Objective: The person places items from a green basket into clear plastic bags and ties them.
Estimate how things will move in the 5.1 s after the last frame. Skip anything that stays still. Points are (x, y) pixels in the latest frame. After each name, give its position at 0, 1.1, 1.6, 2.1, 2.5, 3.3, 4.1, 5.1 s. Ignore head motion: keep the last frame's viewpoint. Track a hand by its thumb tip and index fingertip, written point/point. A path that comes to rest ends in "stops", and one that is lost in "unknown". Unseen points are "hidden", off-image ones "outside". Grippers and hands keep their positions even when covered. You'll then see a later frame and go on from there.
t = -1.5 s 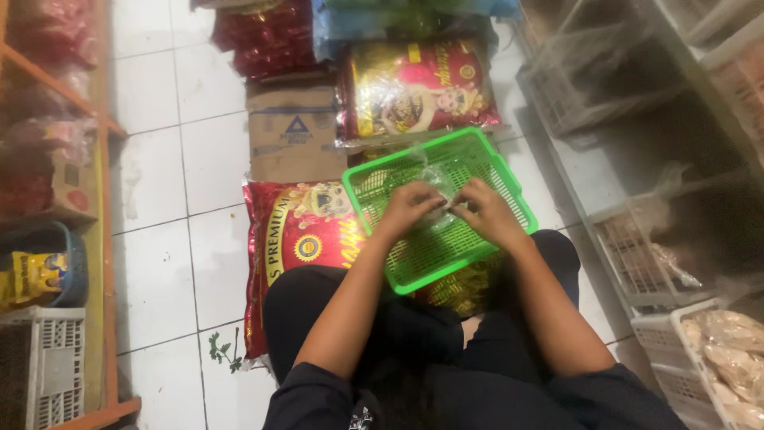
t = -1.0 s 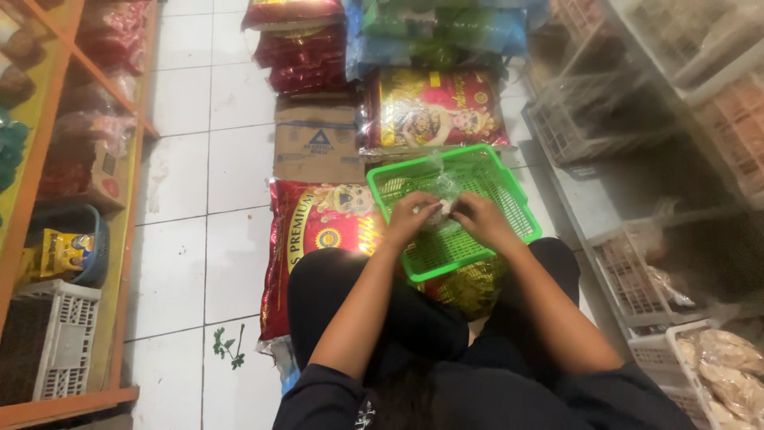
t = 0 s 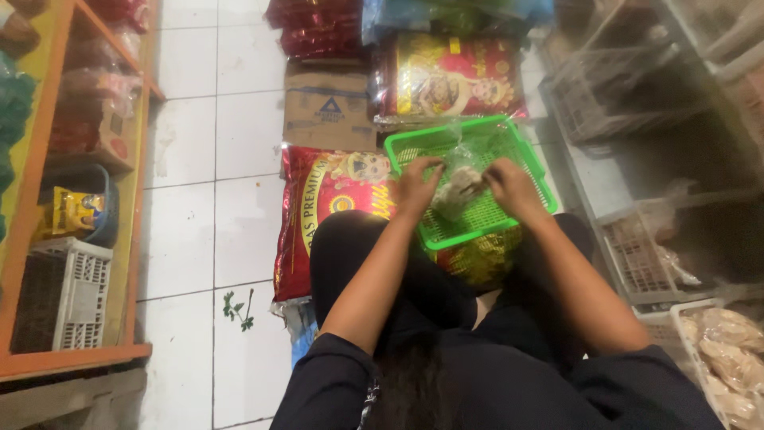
green plastic basket: (472, 182) (517, 142) (502, 68) (480, 59) (480, 76) outside outside outside
clear bag of pale crackers: (458, 189) (546, 157) (529, 85) (513, 85) (508, 92) outside outside (668, 240)
empty clear plastic bag: (460, 149) (511, 126) (471, 72) (456, 61) (445, 75) outside outside outside
left hand: (441, 171)/(438, 163) (422, 140)/(394, 109) (415, 89)/(404, 59) (418, 85)/(398, 59) (410, 105)/(394, 77) (670, 21)/outside outside unknown
right hand: (487, 178)/(489, 175) (600, 131)/(602, 132) (569, 62)/(572, 63) (546, 67)/(546, 63) (541, 77)/(540, 74) outside outside (679, 131)/(676, 113)

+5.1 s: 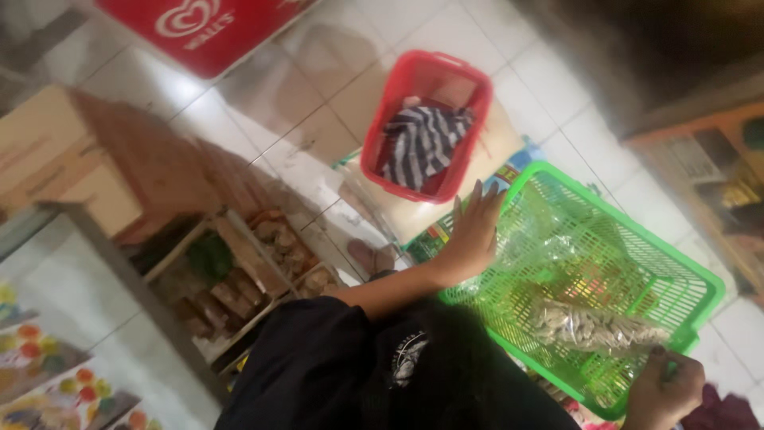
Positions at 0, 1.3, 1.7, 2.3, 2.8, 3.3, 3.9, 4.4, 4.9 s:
green plastic basket: (581, 290) (494, 250) (493, 232) (497, 228) (500, 241) (513, 233) (513, 215) (530, 225) (498, 217)
clear bag of pale crackers: (594, 328) (528, 255) (531, 233) (539, 230) (541, 250) (549, 247) (564, 214) (568, 249) (541, 236)
empty clear plastic bag: (531, 245) (430, 244) (424, 227) (427, 228) (429, 238) (437, 214) (435, 204) (459, 214) (433, 207)
left hand: (490, 234)/(501, 192) (388, 257)/(366, 227) (380, 253)/(355, 217) (383, 245)/(354, 210) (388, 248)/(362, 217) (390, 234)/(367, 198) (383, 210)/(373, 188) (400, 225)/(390, 186) (386, 225)/(364, 186)
right hand: (657, 358)/(663, 364) (583, 239)/(586, 240) (585, 217)/(594, 221) (600, 213)/(604, 212) (605, 233)/(608, 235) (617, 234)/(620, 236) (635, 210)/(633, 205) (643, 252)/(644, 252) (608, 229)/(608, 233)

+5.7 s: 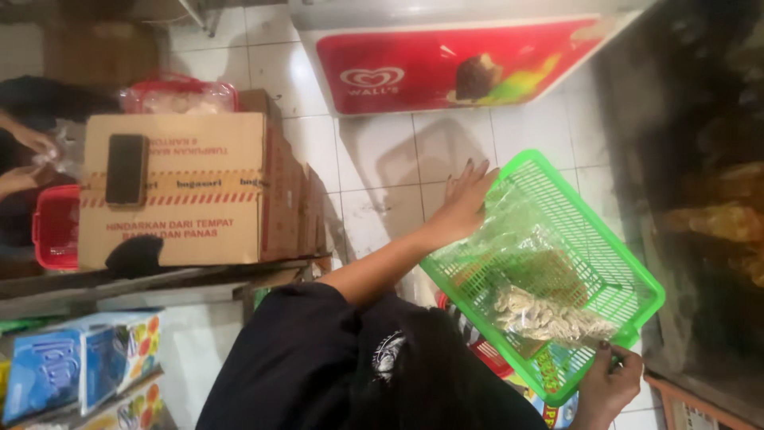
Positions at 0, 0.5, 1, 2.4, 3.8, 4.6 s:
green plastic basket: (541, 277) (544, 237) (497, 87) (253, 131) (263, 221) (222, 196)
clear bag of pale crackers: (552, 318) (564, 279) (530, 127) (252, 75) (164, 154) (118, 92)
empty clear plastic bag: (501, 227) (493, 202) (441, 56) (253, 167) (290, 214) (252, 180)
left hand: (490, 213)/(496, 172) (475, 183)/(485, 138) (402, 59)/(403, 11) (282, 220)/(246, 239) (322, 209)/(343, 242) (160, 78)/(142, 140)
right hand: (605, 344)/(608, 353) (618, 293)/(624, 296) (582, 114)/(589, 116) (223, 32)/(214, 28) (166, 146)/(163, 150) (88, 47)/(81, 47)

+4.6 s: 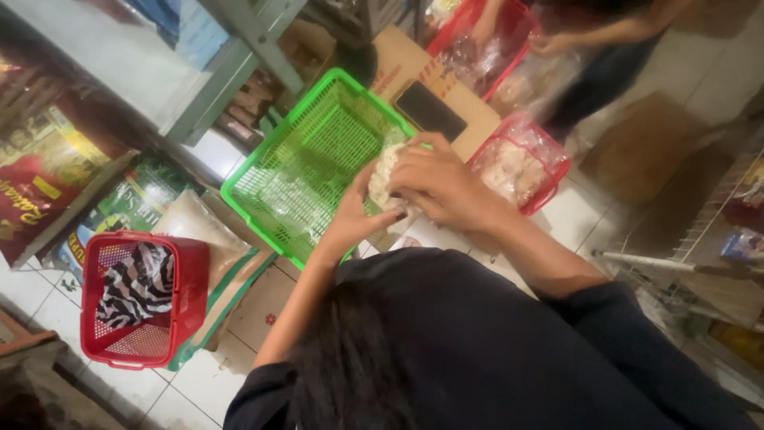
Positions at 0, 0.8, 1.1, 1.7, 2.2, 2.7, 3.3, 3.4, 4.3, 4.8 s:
clear bag of pale crackers: (387, 179) (428, 177) (434, 197) (437, 216) (457, 206) (473, 197) (449, 204) (449, 206) (457, 213) (458, 213)
left hand: (401, 215)/(380, 159) (443, 212)/(417, 147) (449, 229)/(425, 169) (446, 230)/(437, 190) (446, 212)/(450, 203) (459, 205)/(463, 200) (441, 207)/(436, 204) (441, 214)/(433, 211) (440, 223)/(437, 218) (440, 222)/(437, 217)
right hand: (398, 193)/(394, 189) (490, 157)/(491, 149) (451, 218)/(459, 149) (452, 211)/(449, 204) (467, 213)/(465, 208) (498, 216)/(496, 205) (480, 214)/(479, 202) (481, 216)/(481, 206) (481, 227)/(485, 221) (483, 227)/(487, 219)

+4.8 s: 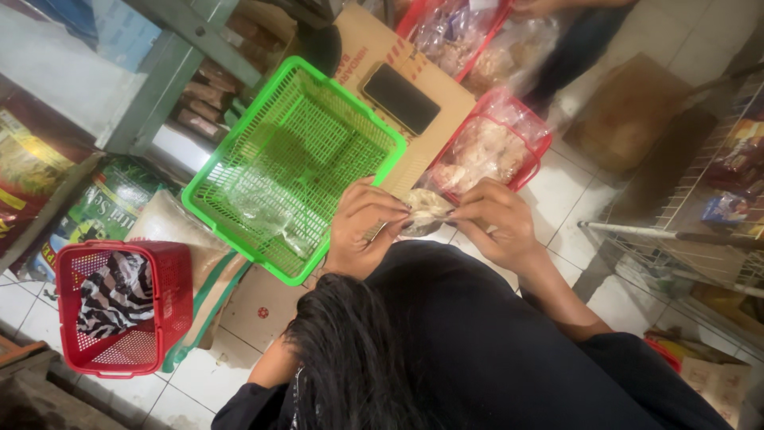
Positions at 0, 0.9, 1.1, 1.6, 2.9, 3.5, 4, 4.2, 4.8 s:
clear bag of pale crackers: (425, 210) (425, 218) (414, 221) (367, 255) outside (146, 416) (232, 346) (283, 308) (364, 248)
left hand: (407, 221)/(403, 216) (418, 200)/(412, 200) (406, 208)/(400, 209) (380, 248)/(369, 225) (174, 396)/(168, 399) (203, 381)/(193, 381) (258, 331)/(248, 331) (292, 300)/(285, 295) (359, 252)/(348, 247)
right hand: (453, 221)/(456, 214) (456, 199)/(441, 189) (448, 205)/(439, 198) (401, 221)/(391, 220) (183, 385)/(174, 385) (235, 371)/(224, 369) (291, 325)/(285, 322) (332, 301)/(324, 298) (389, 247)/(378, 237)

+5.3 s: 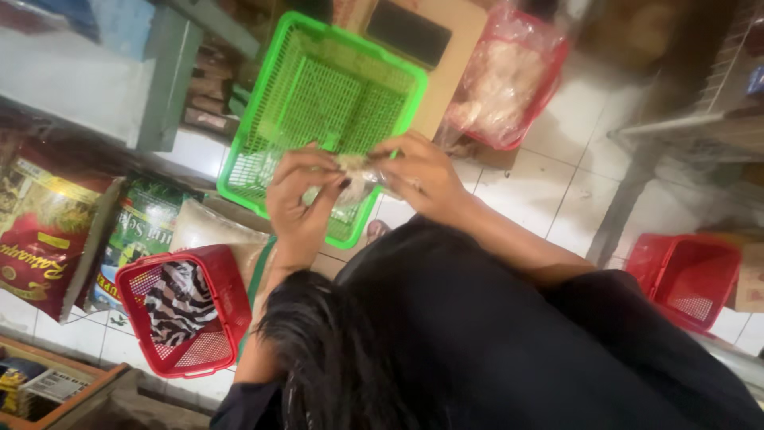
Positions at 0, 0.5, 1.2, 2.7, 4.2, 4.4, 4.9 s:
clear bag of pale crackers: (358, 176) (333, 154) (393, 95) (399, 89) stops
small clear bag with tan food: hidden hidden hidden hidden (480, 146) (460, 163) (462, 171)
left hand: (343, 179)/(336, 178) (325, 139)/(323, 133) (335, 213)/(312, 190) (423, 232)/(429, 215) (473, 165)/(469, 168) (458, 179)/(458, 180) (446, 198)/(453, 189)
right hand: (389, 179)/(374, 165) (368, 127)/(359, 119) (443, 82)/(438, 73) (454, 183)/(462, 169) (474, 186)/(474, 175) (491, 152)/(490, 146) (449, 159)/(451, 134)

